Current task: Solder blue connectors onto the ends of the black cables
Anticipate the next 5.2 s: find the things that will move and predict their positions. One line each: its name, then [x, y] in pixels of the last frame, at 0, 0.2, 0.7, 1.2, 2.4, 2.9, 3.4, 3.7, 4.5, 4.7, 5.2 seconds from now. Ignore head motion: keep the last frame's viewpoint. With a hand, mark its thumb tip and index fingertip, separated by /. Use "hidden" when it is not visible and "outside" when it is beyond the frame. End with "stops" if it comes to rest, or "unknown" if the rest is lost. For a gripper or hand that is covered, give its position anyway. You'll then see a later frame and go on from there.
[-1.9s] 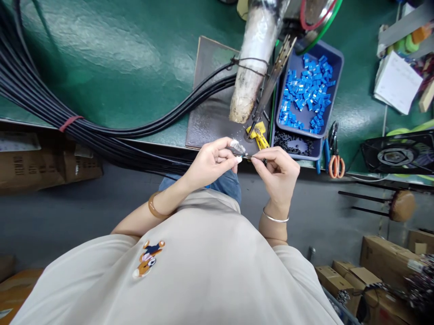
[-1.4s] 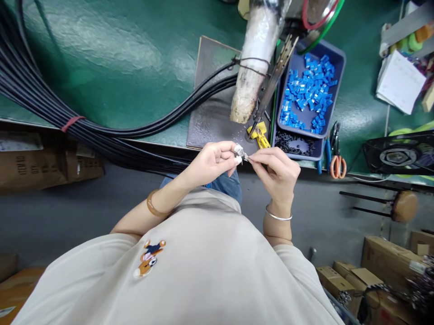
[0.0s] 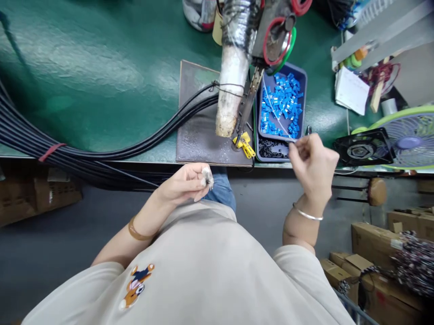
black cable: [197, 181] [204, 173] [212, 164] [220, 163] [221, 156] [222, 154] [222, 151] [221, 151] [221, 150] [221, 150] [218, 156]
thin silver solder wire: [274, 112] [277, 101] [276, 118] hidden [251, 131] stops
left hand: [208, 184]/[206, 185] [217, 173]/[217, 172] [230, 164]/[226, 166] [235, 164]/[231, 165] [236, 157]/[231, 158] [236, 155]/[233, 155] [236, 152]/[232, 153] [234, 153]/[231, 154] [235, 154]/[231, 155] [235, 154]/[231, 154] [231, 158]/[229, 158]
right hand: [290, 147]/[294, 149] [288, 118]/[290, 121] [287, 123]/[287, 126] [281, 126]/[283, 127] [240, 164]/[241, 166] [242, 160]/[243, 166] [240, 158]/[242, 163] [241, 158]/[243, 163] [240, 159]/[242, 164] [240, 160]/[244, 164] [240, 164]/[242, 168]

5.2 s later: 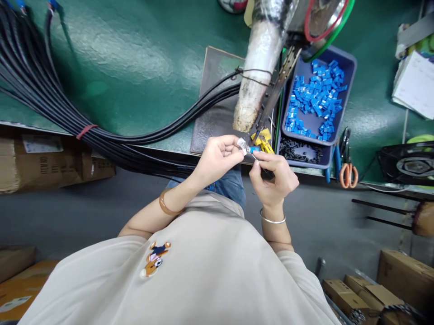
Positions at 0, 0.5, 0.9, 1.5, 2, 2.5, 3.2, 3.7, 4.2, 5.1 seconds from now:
black cable: [232, 152] [232, 155] [232, 161] [233, 155] [238, 147] [237, 148] [235, 153] stops
left hand: [246, 155]/[244, 155] [246, 160]/[242, 160] [246, 163]/[242, 165] [245, 159]/[240, 161] [248, 151]/[244, 152] [247, 151]/[242, 152] [247, 150]/[244, 153] [247, 151]/[243, 154] stops
right hand: [255, 163]/[257, 168] [251, 167]/[250, 169] [255, 159]/[254, 160] [253, 160]/[253, 164] [255, 156]/[256, 158] [254, 158]/[254, 164] [256, 156]/[254, 156] stops

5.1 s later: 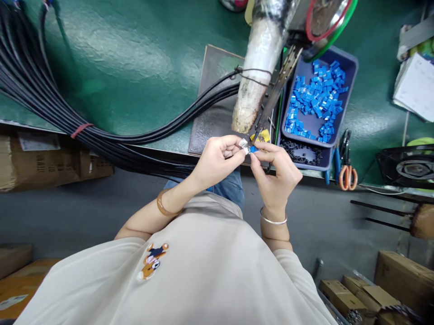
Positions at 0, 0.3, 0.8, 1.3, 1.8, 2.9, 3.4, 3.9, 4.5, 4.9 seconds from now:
black cable: [232, 155] [233, 153] [233, 154] [233, 159] [200, 168] [224, 170] [226, 167] [225, 165] [228, 152] [228, 150]
small blue connector: [253, 149] [255, 148] [254, 149] [254, 156] [231, 218] [249, 166] [249, 161] [253, 163] [255, 146] [256, 145]
thin silver solder wire: [272, 125] hidden hidden hidden [300, 165] [279, 147] [279, 146] [283, 142] [279, 125] [278, 124]
left hand: [246, 151]/[241, 157] [247, 149]/[244, 155] [247, 151]/[245, 155] [249, 160]/[244, 162] [224, 207]/[220, 219] [245, 172]/[239, 171] [243, 168]/[237, 169] [246, 167]/[242, 165] [246, 149]/[245, 153] [245, 149]/[246, 151]
right hand: [254, 158]/[254, 161] [254, 156]/[255, 160] [255, 157]/[255, 163] [257, 162]/[258, 167] [328, 205]/[312, 191] [252, 173]/[248, 166] [247, 174]/[244, 169] [292, 172]/[301, 161] [256, 159]/[255, 162] [256, 159]/[255, 161]

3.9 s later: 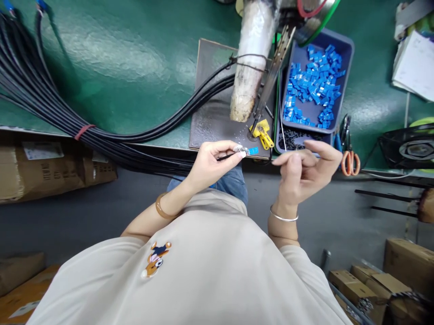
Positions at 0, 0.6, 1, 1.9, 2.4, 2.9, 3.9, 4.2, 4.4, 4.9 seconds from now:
black cable: [227, 156] [228, 143] [228, 141] [230, 145] [228, 151] [229, 156] stops
small blue connector: [254, 152] [255, 135] [255, 133] [254, 136] [250, 146] [249, 151] [253, 151] [251, 150] [253, 152] [253, 154]
thin silver solder wire: [282, 126] [277, 111] [276, 110] [276, 110] [273, 110] [276, 123] [276, 124] [271, 121] [272, 121] [270, 114]
left hand: [247, 156]/[243, 155] [246, 139]/[245, 143] [245, 139]/[246, 140] [244, 143]/[247, 142] [244, 149]/[240, 149] [244, 157]/[241, 157] [243, 157]/[239, 158] [246, 157]/[243, 154] stops
right hand: [292, 156]/[301, 144] [257, 148]/[256, 150] [256, 148]/[256, 149] [257, 148]/[256, 151] [257, 148]/[255, 151] [251, 153]/[245, 150] [251, 157]/[251, 156] [247, 155]/[250, 159] [256, 149]/[257, 150] [256, 150]/[255, 159]

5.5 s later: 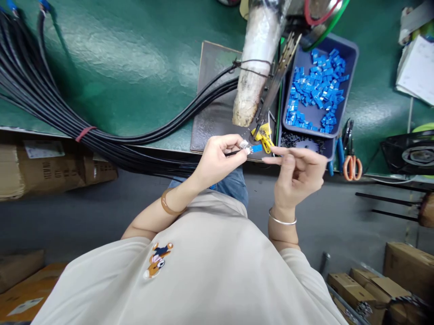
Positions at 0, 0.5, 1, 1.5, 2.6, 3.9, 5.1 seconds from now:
small blue connector: [257, 148] [256, 142] [257, 140] [258, 141] [255, 139] [255, 148] [256, 143]
thin silver solder wire: [270, 131] [277, 120] [277, 119] [277, 118] [274, 118] hidden [278, 119]
left hand: [248, 152]/[244, 157] [249, 146]/[245, 152] [247, 144]/[247, 149] [248, 143]/[247, 149] [249, 144]/[249, 148] [247, 149]/[244, 148] [245, 144]/[241, 146]
right hand: [284, 157]/[291, 148] [261, 153]/[261, 157] [260, 151]/[261, 153] [261, 153]/[262, 155] [259, 152]/[259, 155] [257, 154]/[257, 160] [258, 152]/[258, 155]

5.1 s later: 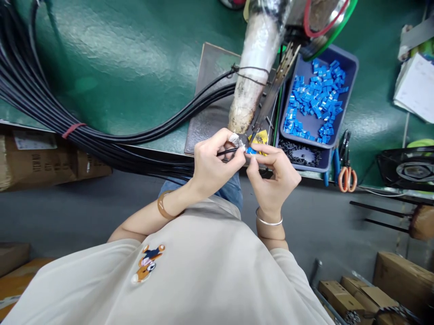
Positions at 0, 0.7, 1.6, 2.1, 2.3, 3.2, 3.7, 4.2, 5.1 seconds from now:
black cable: [227, 152] [218, 193] hidden hidden hidden hidden hidden hidden hidden
small blue connector: [251, 151] [241, 202] hidden hidden hidden hidden hidden hidden hidden
thin silver solder wire: [274, 128] [280, 131] [315, 150] [302, 103] [302, 110] [267, 123] [265, 123] [261, 138] [267, 125]
black cable: hidden hidden [144, 29] [228, 182] [224, 170] [224, 167] [223, 167] [221, 165] [225, 170]
left hand: [239, 151]/[235, 152] [230, 196]/[236, 188] [157, 66]/[147, 72] [242, 187]/[244, 185] [239, 174]/[238, 174] [245, 170]/[234, 174] [241, 169]/[233, 175] [240, 165]/[229, 171] [241, 175]/[233, 179]
right hand: [252, 160]/[252, 163] [282, 161]/[286, 165] [311, 177]/[297, 181] [301, 150]/[298, 149] [298, 151]/[296, 150] [241, 166]/[241, 164] [243, 166]/[242, 167] [242, 168]/[237, 170] [246, 171]/[244, 170]

